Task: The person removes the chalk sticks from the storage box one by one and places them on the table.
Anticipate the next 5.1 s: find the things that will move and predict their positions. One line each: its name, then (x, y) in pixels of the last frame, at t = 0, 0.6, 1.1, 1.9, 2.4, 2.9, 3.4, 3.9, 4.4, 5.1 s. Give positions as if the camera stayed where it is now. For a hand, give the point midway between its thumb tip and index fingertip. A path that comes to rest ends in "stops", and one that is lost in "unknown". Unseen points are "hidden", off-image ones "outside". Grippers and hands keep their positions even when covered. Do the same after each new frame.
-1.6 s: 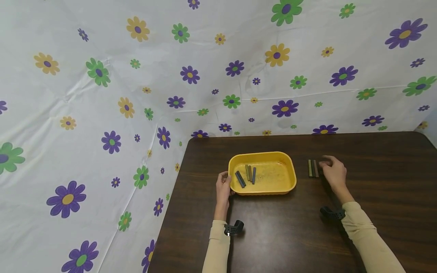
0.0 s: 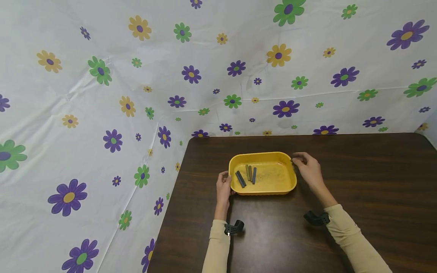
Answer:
right hand: (296, 157) (286, 159) (279, 161) (273, 165) (268, 170) (260, 173) (256, 173) (254, 173) (251, 174) (247, 174)

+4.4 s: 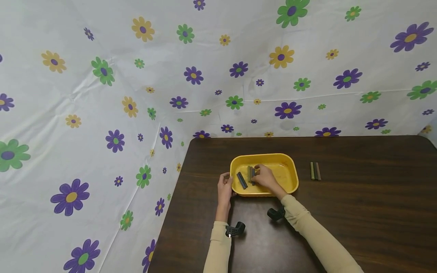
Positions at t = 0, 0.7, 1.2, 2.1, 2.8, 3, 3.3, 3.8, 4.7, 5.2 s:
light blue chalk stick: (253, 176) (249, 176) (248, 176) (248, 175) (248, 174) (249, 173) (250, 173) (256, 169) (271, 164) (281, 162)
right hand: (253, 175) (248, 175) (248, 175) (248, 173) (248, 169) (249, 169) (251, 169) (257, 165) (273, 159) (283, 157)

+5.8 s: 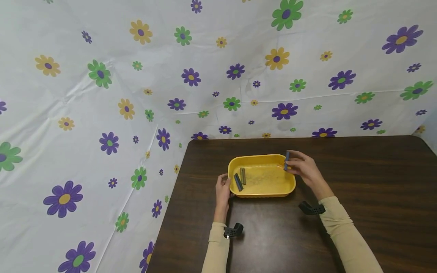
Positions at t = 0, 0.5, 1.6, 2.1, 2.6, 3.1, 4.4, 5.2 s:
light blue chalk stick: (287, 161) (291, 162) (306, 165) (317, 168) (322, 171) (319, 171) stops
right hand: (288, 156) (293, 158) (308, 160) (320, 163) (327, 167) (325, 169) (325, 162) (310, 158)

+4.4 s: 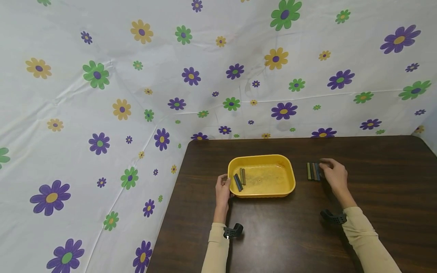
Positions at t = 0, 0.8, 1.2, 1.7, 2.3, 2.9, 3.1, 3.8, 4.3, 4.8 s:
right hand: (324, 162) (310, 157) (301, 157) (286, 161) (271, 168) (263, 172) (260, 173) (250, 176) (245, 175) (244, 175)

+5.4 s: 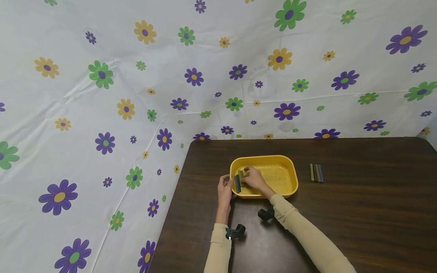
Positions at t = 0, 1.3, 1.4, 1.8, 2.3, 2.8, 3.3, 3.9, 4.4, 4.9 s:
brown chalk stick: (242, 177) (240, 176) (240, 175) (245, 169) (256, 161) (271, 159) (284, 157) (300, 159) (314, 162) (324, 167)
right hand: (242, 177) (240, 176) (240, 176) (245, 169) (255, 158) (271, 154) (285, 153) (302, 154) (316, 157) (327, 164)

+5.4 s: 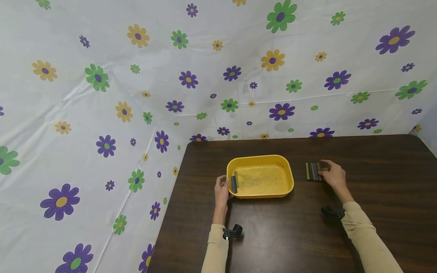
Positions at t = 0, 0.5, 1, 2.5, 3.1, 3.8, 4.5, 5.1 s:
right hand: (323, 167) (325, 165) (321, 158) (270, 160) (252, 166) (241, 175) (236, 176) (234, 177)

